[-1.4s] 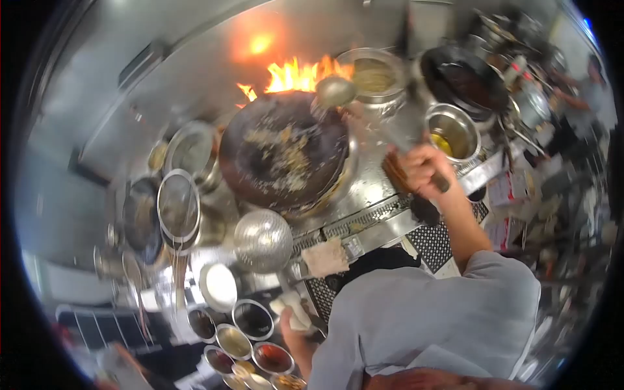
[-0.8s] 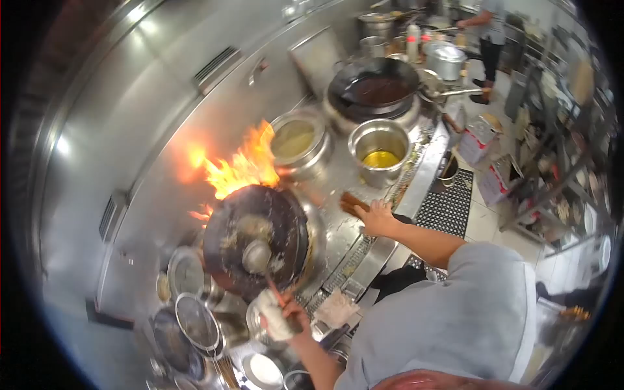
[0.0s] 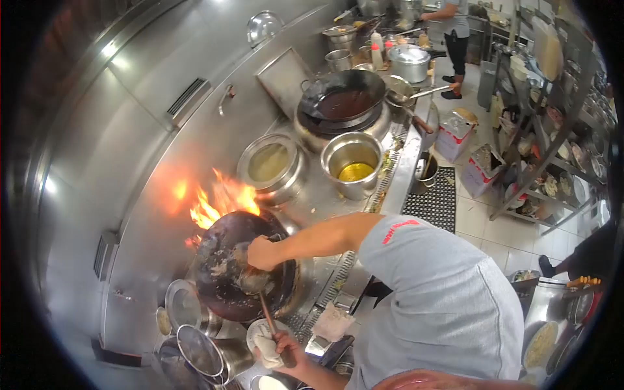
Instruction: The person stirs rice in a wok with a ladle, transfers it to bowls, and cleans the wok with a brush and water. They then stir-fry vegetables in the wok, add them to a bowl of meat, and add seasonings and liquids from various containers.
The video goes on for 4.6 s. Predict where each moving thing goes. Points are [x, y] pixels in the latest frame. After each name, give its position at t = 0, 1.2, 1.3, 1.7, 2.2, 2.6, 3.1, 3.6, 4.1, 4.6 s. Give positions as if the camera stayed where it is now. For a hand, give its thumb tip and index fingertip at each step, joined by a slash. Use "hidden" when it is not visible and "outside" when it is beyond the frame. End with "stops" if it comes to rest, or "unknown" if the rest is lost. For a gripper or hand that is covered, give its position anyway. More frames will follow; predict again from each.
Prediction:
long-handled steel ladle: [264, 307] [265, 302] [268, 303] [263, 303] [251, 309] [227, 301] [232, 309] [218, 289] [262, 340] [282, 342]
bamboo wok brush with dark handle: [249, 254] [249, 284] [236, 260] [249, 269] [163, 193] [238, 228] [183, 206] [223, 247] [241, 300] [241, 287]
folded white cloth: [268, 351] [266, 345] [265, 346] [268, 344] [280, 344] [273, 353] [275, 358] [272, 332] [315, 364] [308, 353]
left hand: [254, 349]/[266, 326] [257, 347]/[257, 331] [257, 347]/[259, 331] [257, 347]/[264, 334] [292, 347]/[279, 346] [283, 356]/[264, 355] [281, 357]/[268, 359] [285, 332]/[267, 331] [324, 358]/[308, 361] [317, 351]/[309, 352]
right hand: [271, 270]/[262, 265] [249, 268]/[239, 265] [249, 266]/[240, 261] [251, 267]/[245, 260] [198, 199]/[179, 175] [255, 223]/[233, 220] [212, 188]/[187, 190] [231, 224]/[214, 223] [254, 297]/[244, 289] [248, 284]/[240, 276]

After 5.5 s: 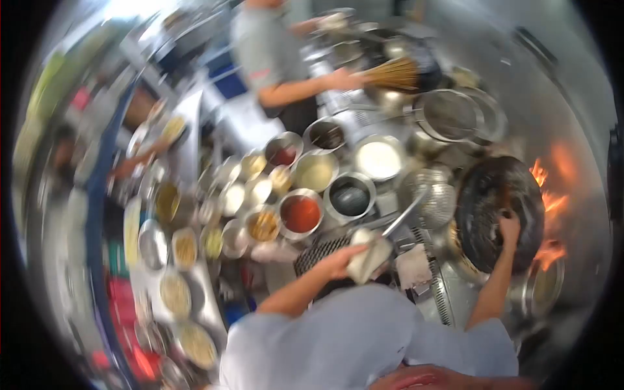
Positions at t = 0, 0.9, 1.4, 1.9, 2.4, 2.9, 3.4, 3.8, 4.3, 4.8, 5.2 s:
bamboo wok brush with dark handle: [505, 203] [501, 212] [523, 228] [506, 236] [517, 226] [519, 220] [499, 228] [491, 249] [511, 245] [526, 224] [500, 273]
folded white cloth: [369, 255] [388, 229] [379, 248] [382, 245] [386, 252] [380, 249] [376, 250] [373, 254] [413, 256] [470, 237] [460, 229]
left hand: [366, 244]/[382, 242] [390, 223]/[391, 219] [380, 241]/[379, 239] [387, 242]/[387, 236] [387, 247]/[388, 242] [382, 247]/[381, 242] [379, 245]/[381, 240] [379, 248]/[378, 245] [419, 236]/[420, 243] [474, 244]/[473, 231] [465, 234]/[466, 222]
right hand: [503, 217]/[510, 210] [503, 233]/[510, 222] [526, 244]/[528, 242] [510, 250]/[512, 246] [515, 243]/[519, 237] [515, 237]/[517, 236] [503, 234]/[510, 225] [501, 264]/[506, 247] [518, 247]/[517, 232] [522, 242]/[524, 236] [499, 296]/[504, 281]

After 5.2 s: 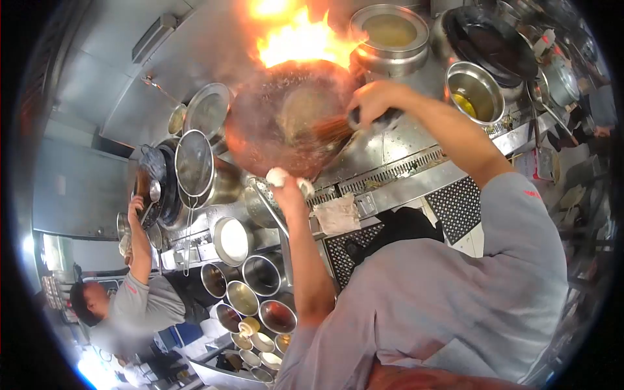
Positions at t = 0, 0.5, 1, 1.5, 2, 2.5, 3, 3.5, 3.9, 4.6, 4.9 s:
long-handled steel ladle: [272, 214] [272, 214] [272, 214] [272, 214] [272, 214] [290, 217] [356, 120] [410, 41] [394, 49] [437, 111] [438, 129]
bamboo wok brush with dark handle: [346, 124] [422, 178] [347, 99] [413, 150] [416, 157] stops
folded white cloth: [288, 180] [248, 156] [299, 151] [282, 177] [296, 198] [259, 296] [294, 185] [298, 160] [296, 159] [316, 246] [311, 232]
large black wok: [294, 119] [291, 108] [335, 85] [290, 117] [264, 143] [248, 251] [281, 137] [301, 98] [301, 103] stops
left hand: [291, 176]/[283, 171] [252, 157]/[236, 151] [311, 163]/[284, 138] [293, 176]/[274, 176] [287, 194]/[289, 186] [242, 303]/[238, 277] [269, 189]/[291, 175] [303, 159]/[302, 158] [301, 156]/[300, 155] [305, 241]/[318, 238] [300, 229]/[314, 224]
right hand: [367, 132]/[354, 121] [427, 195]/[432, 179] [348, 135]/[347, 111] [420, 175]/[418, 148] [323, 253]/[319, 251] [323, 261]/[319, 258] [388, 72]/[387, 70] [406, 38]/[410, 41] [419, 61]/[406, 64] [450, 165]/[457, 142] [431, 178]/[442, 154]

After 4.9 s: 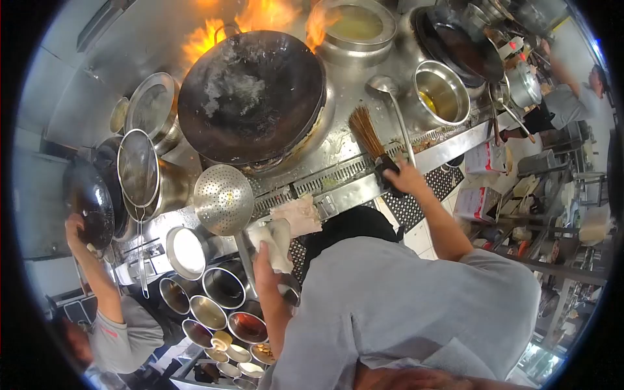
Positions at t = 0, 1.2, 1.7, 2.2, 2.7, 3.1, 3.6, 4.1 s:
bamboo wok brush with dark handle: [377, 152] [255, 111] [276, 118] [236, 101] [245, 120] [247, 109] [279, 114] hidden
folded white cloth: [273, 244] [281, 299] [283, 300] [284, 297] [284, 301] [285, 298] [283, 303] [268, 298]
left hand: [261, 243]/[273, 234] [271, 304]/[266, 289] [273, 304]/[270, 290] [274, 300]/[271, 285] [276, 302]/[274, 288] [277, 299]/[275, 284] [273, 304]/[271, 290] [251, 296]/[258, 280]
right hand: [393, 175]/[404, 151] [256, 118]/[247, 103] [281, 138]/[266, 121] [240, 114]/[236, 99] [256, 126]/[248, 112] [251, 115]/[247, 101] [281, 128]/[270, 114] [300, 102]/[292, 86]

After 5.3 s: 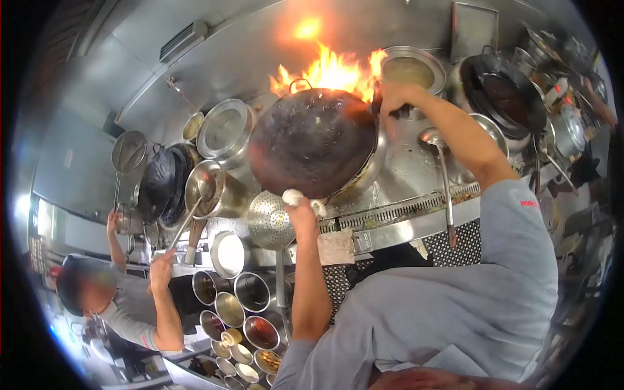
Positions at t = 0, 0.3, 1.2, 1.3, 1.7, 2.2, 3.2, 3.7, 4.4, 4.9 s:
bamboo wok brush with dark handle: [382, 100] [393, 145] [318, 180] [361, 138] [316, 47] [308, 107] hidden hidden hidden hidden
folded white cloth: [300, 201] [279, 213] [285, 198] [281, 208] [305, 191] [305, 192] [335, 318] outside outside outside
large black wok: [313, 143] [307, 157] [310, 142] [307, 154] [305, 137] [309, 137] [312, 149] stops
left hand: [306, 198]/[297, 196] [284, 215]/[273, 211] [295, 208]/[272, 197] [288, 212]/[272, 205] [308, 192]/[293, 195] [309, 192]/[296, 195] [336, 316]/[325, 302] outside outside outside
right hand: [387, 124]/[384, 113] [397, 172]/[400, 155] [345, 202]/[334, 171] [377, 165]/[364, 145] [313, 77]/[318, 60] [312, 131]/[311, 112] [380, 97]/[375, 86] [389, 218]/[387, 208] outside outside

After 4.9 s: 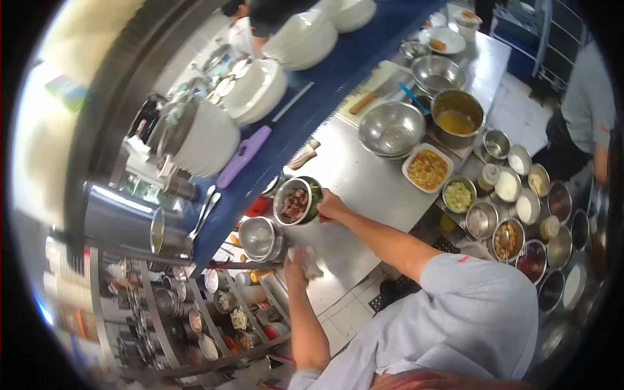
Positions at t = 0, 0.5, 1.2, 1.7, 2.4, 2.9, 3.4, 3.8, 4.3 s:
folded white cloth: [306, 261] [298, 267] [356, 333] [374, 337] [413, 329] outside [480, 378] [456, 365] [385, 335]
steel bowl of meat: [293, 202] [295, 222] [299, 264] stops
steel vegetable bowl: [311, 199] [316, 193] [395, 322] [409, 324] [448, 323] hidden hidden [496, 356] [411, 337]
sliced green vegetables: [314, 198] [322, 193] [404, 313] [406, 312] [440, 305] [543, 363] hidden hidden hidden
left hand: [302, 251]/[302, 247] [284, 249]/[284, 244] [371, 324]/[382, 312] [384, 336]/[391, 328] [428, 330]/[433, 323] unknown
right hand: [319, 203]/[319, 195] [336, 200]/[333, 182] [415, 334]/[417, 320] [445, 362]/[441, 355] outside outside unknown

